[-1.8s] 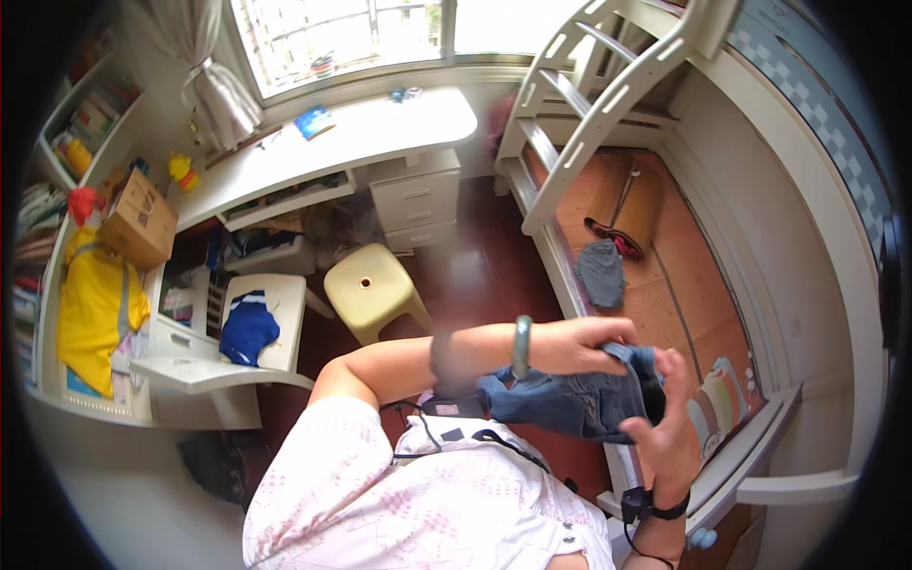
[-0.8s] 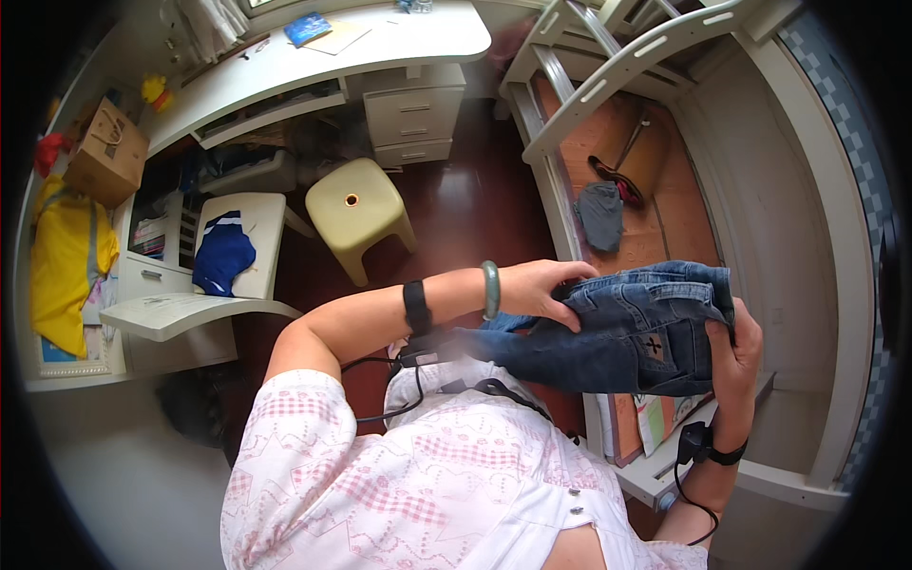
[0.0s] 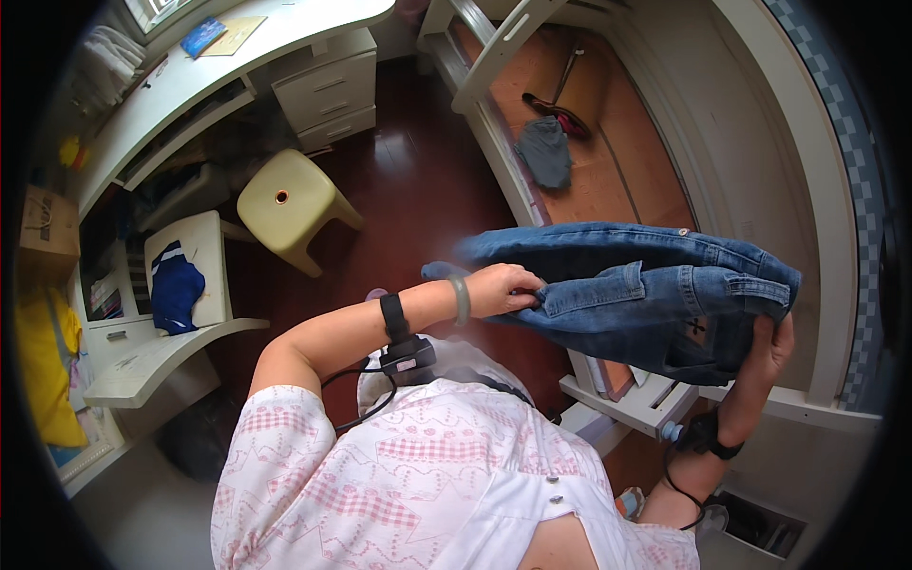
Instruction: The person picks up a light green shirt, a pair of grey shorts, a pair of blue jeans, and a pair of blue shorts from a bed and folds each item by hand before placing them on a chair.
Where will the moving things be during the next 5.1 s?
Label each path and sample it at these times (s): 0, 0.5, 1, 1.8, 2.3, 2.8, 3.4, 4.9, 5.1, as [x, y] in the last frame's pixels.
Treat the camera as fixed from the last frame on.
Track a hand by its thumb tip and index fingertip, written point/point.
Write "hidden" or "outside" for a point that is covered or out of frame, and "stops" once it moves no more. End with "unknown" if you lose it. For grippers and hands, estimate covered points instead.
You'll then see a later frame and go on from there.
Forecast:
blue denim jeans: [641, 302] [659, 346] [654, 355] [656, 350] [661, 362] [668, 331] [709, 292] [721, 329] [625, 303]
left hand: [531, 301]/[545, 286] [509, 344]/[516, 332] [526, 292]/[540, 285] [512, 363]/[519, 359] [549, 297]/[565, 283] [506, 272]/[517, 261] [545, 315]/[555, 272] [547, 350]/[580, 348] [547, 318]/[575, 318]
right hand: [765, 310]/[762, 288] [785, 369]/[787, 350] [792, 401]/[794, 380] [816, 394]/[814, 374] [811, 410]/[811, 392] [813, 366]/[809, 349] [856, 272]/[854, 254] [854, 279]/[848, 263] [747, 305]/[738, 301]

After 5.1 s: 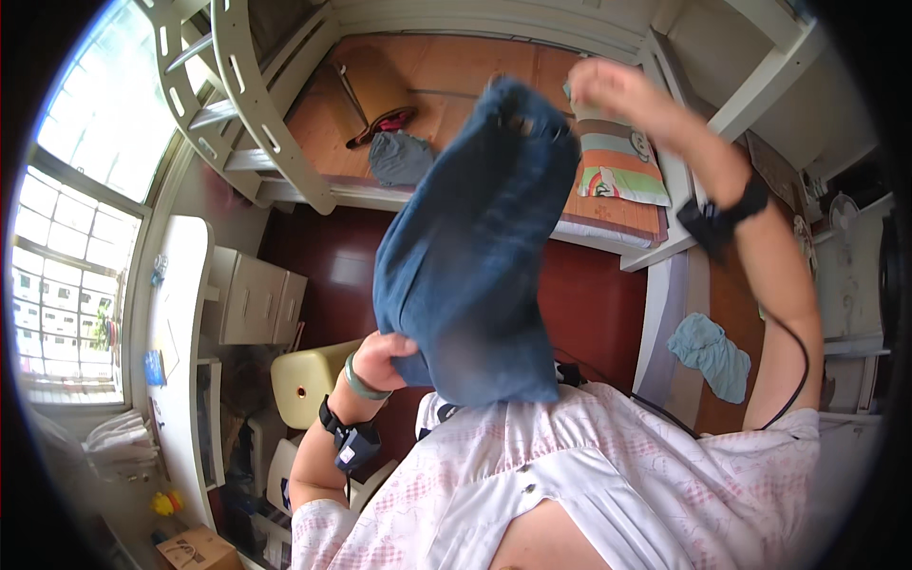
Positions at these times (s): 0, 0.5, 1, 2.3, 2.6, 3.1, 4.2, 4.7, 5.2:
blue denim jeans: [470, 249] [452, 316] [465, 273] [477, 308] [489, 301] [482, 238] [464, 251] [445, 242] [465, 222]
left hand: [414, 345]/[445, 311] [419, 277]/[449, 274] [417, 290]/[444, 280] [421, 269]/[446, 270] [445, 271]/[461, 267] [416, 225]/[402, 204] [392, 235]/[391, 212] [446, 203]/[433, 205] [419, 203]/[409, 193]
right hand: [581, 85]/[575, 92] [497, 320]/[489, 316] [505, 293]/[487, 289] [556, 289]/[533, 285] [558, 255]/[537, 266] [539, 211]/[535, 200] [521, 192]/[513, 171] [466, 276]/[466, 215] [481, 190]/[468, 187]

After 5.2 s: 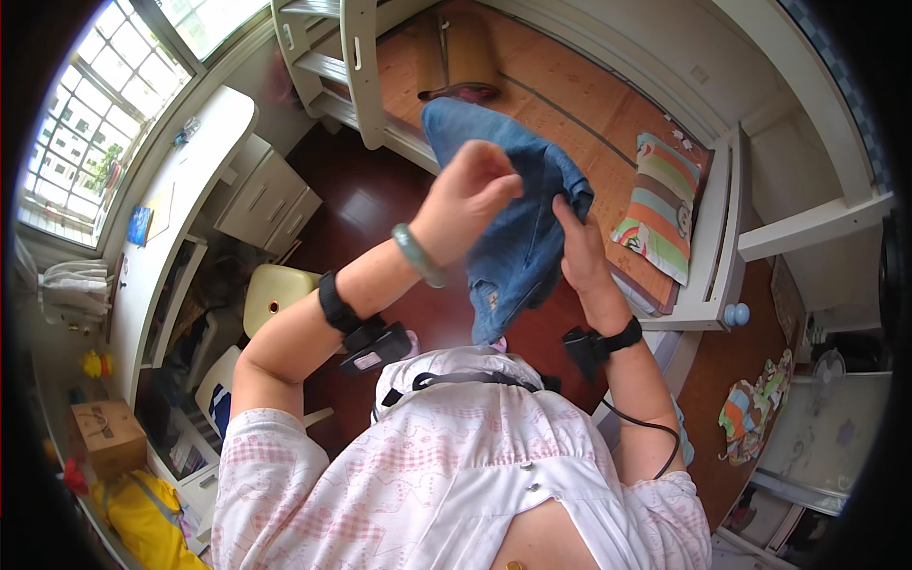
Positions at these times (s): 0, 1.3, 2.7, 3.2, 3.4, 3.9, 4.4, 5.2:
blue denim jeans: [524, 214] [483, 347] [505, 250] [515, 217] [495, 167] [467, 131] stops
left hand: [510, 177]/[503, 163] [496, 358]/[524, 342] [489, 214]/[478, 206] [380, 210]/[377, 205] [364, 230]/[364, 231] [365, 242]/[367, 246] [381, 247]/[384, 252] [332, 441]/[334, 438]
right hand: [560, 192]/[546, 184] [589, 257]/[575, 250] [532, 238]/[517, 231] [531, 194]/[526, 193] [518, 142]/[511, 146] [509, 136]/[510, 151] [494, 177]/[495, 185] [341, 256]/[347, 261]

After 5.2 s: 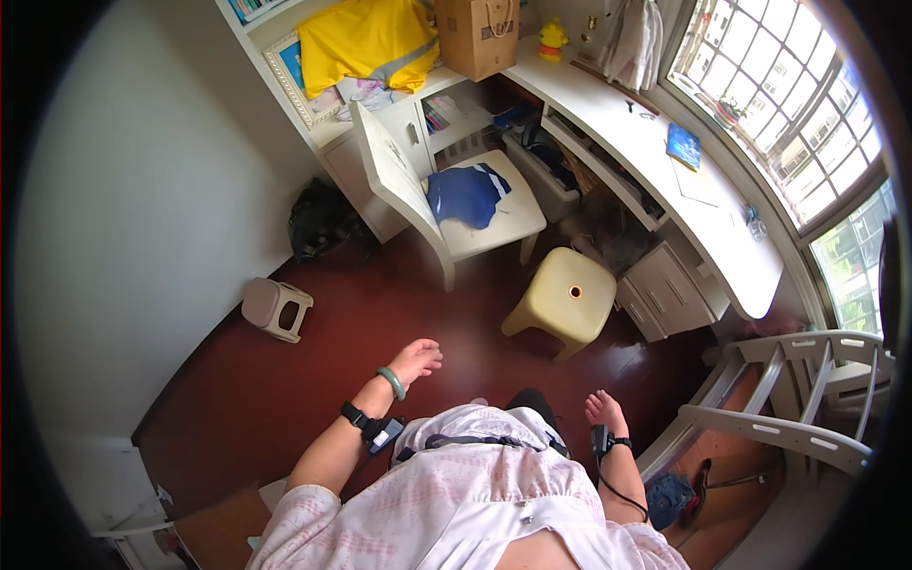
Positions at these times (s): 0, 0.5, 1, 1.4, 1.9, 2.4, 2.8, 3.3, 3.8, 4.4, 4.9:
blue shorts with white stripes: [466, 195] [466, 195] [465, 183] [460, 190] [491, 152] [444, 170] [469, 211] [571, 334] [688, 454] [688, 394] [627, 313]
left hand: [438, 347]/[439, 345] [379, 252]/[366, 237] [382, 185]/[368, 159] [376, 188]/[370, 168] [381, 184]/[376, 162] [469, 175]/[484, 188] [470, 220]/[490, 232] [502, 289]/[531, 260] [606, 387]/[621, 382] [684, 230]/[692, 213] [604, 132]/[610, 114]
right hand: [602, 388]/[595, 388] [493, 266]/[491, 269] [474, 209]/[486, 203] [470, 213]/[477, 203] [488, 177]/[489, 177] [438, 270]/[438, 256] [478, 271]/[509, 253] [623, 322]/[630, 304] [741, 424]/[761, 396] [726, 413]/[746, 375] [759, 325]/[753, 303]

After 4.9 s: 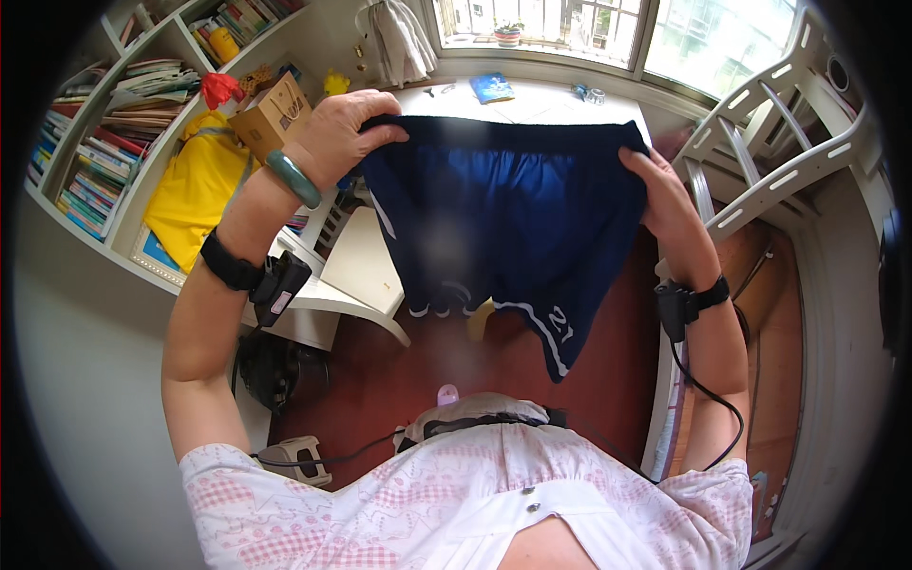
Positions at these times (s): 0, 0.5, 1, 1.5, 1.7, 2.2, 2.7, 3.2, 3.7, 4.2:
blue shorts with white stripes: [499, 221] [479, 248] [498, 239] [489, 264] [491, 280] [491, 249] [484, 282] [452, 289] [459, 300] [469, 336]
left hand: [398, 128]/[393, 113] [394, 209]/[390, 194] [407, 225]/[404, 211] [420, 223]/[419, 213] [432, 217]/[427, 211] [521, 234]/[490, 201] [473, 243]/[485, 218] [427, 245]/[443, 219] [413, 249]/[457, 264] [439, 330]/[450, 323]
right hand: [620, 148]/[604, 140] [589, 178]/[580, 166] [607, 205]/[621, 198] [614, 242]/[608, 234] [600, 225]/[588, 220] [541, 205]/[515, 210] [531, 278]/[530, 236] [555, 265]/[536, 248] [549, 308]/[509, 305] [528, 335]/[517, 332]

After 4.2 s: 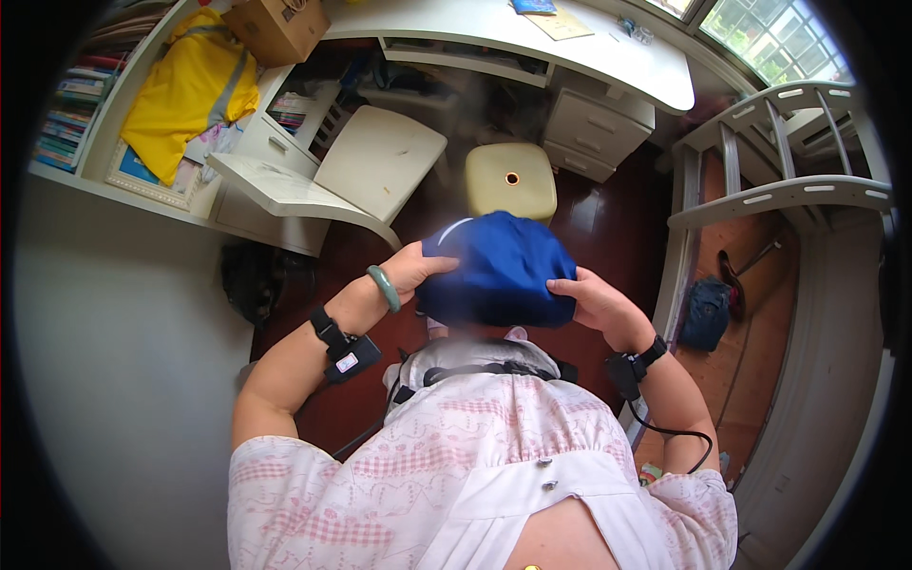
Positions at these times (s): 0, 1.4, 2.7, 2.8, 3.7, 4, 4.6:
blue shorts with white stripes: [497, 271] [445, 311] [359, 117] [363, 132] [362, 150] stops
left hand: [455, 255]/[466, 246] [380, 321]/[389, 304] [322, 133]/[321, 126] [334, 159]/[335, 154] [357, 271]/[358, 267] [350, 324]/[352, 318] [404, 222]/[404, 226]
right hand: [555, 274]/[541, 267] [495, 342]/[489, 324] [396, 91]/[388, 88] [405, 114]/[395, 109] [464, 196]/[467, 199] [408, 218]/[410, 219] [435, 181]/[437, 185]

